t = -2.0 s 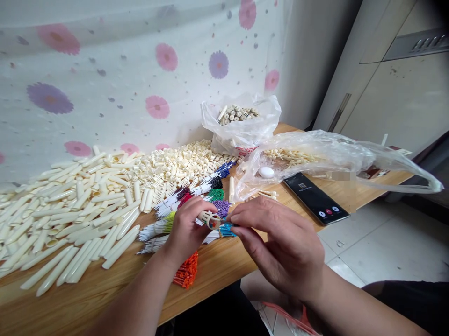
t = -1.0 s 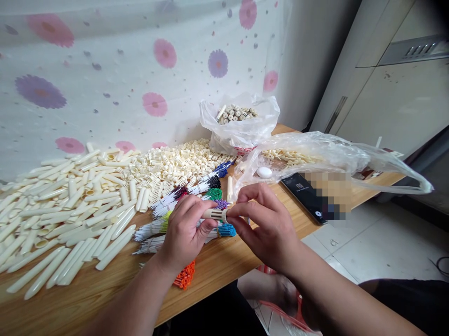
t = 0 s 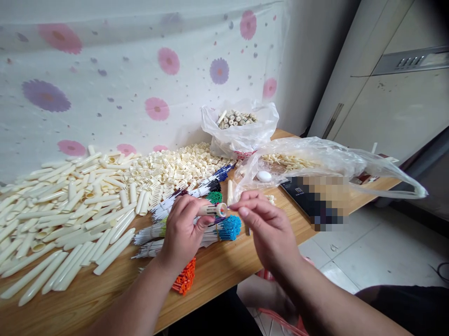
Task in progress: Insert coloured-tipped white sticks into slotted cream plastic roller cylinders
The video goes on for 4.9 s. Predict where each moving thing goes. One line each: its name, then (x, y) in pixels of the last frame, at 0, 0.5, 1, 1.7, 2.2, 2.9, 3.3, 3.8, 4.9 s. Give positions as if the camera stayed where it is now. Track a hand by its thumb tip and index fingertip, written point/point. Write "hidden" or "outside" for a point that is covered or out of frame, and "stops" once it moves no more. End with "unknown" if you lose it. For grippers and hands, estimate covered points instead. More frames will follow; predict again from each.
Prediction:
slotted cream plastic cylinder: (214, 211) (178, 199) (181, 199) (186, 200) (187, 200) (188, 199) (184, 200) (195, 216) (199, 222)
blue-tipped white stick: hidden hidden hidden hidden hidden hidden (208, 200) (217, 213) (220, 233)
left hand: (213, 219)/(210, 208) (195, 196)/(193, 208) (195, 197)/(195, 206) (198, 199)/(198, 206) (199, 199)/(199, 205) (198, 199)/(198, 203) (198, 200)/(199, 199) (215, 215)/(214, 220) (210, 212)/(212, 218)
right hand: (242, 207)/(235, 207) (227, 172)/(223, 174) (225, 167)/(225, 163) (225, 171)/(225, 167) (221, 174)/(220, 174) unknown

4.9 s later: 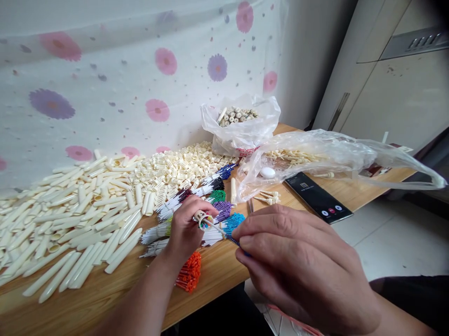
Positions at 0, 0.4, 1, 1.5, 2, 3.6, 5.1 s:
slotted cream plastic cylinder: (202, 220) (205, 222) (208, 215) (210, 216) (213, 214) (209, 204) (211, 207)
blue-tipped white stick: (220, 231) (217, 233) (219, 220) (217, 220) hidden hidden hidden
left hand: (213, 210)/(215, 216) (215, 212)/(217, 218) (217, 213)/(215, 210) (219, 223)/(217, 206) (212, 223)/(219, 205) (202, 207)/(212, 209) (205, 205)/(214, 210)
right hand: (238, 258)/(225, 271) (230, 250)/(227, 255) (234, 229)/(229, 230) (231, 222)/(221, 221) (229, 216)/(227, 223) (286, 160)/(277, 160) (322, 189)/(323, 191)

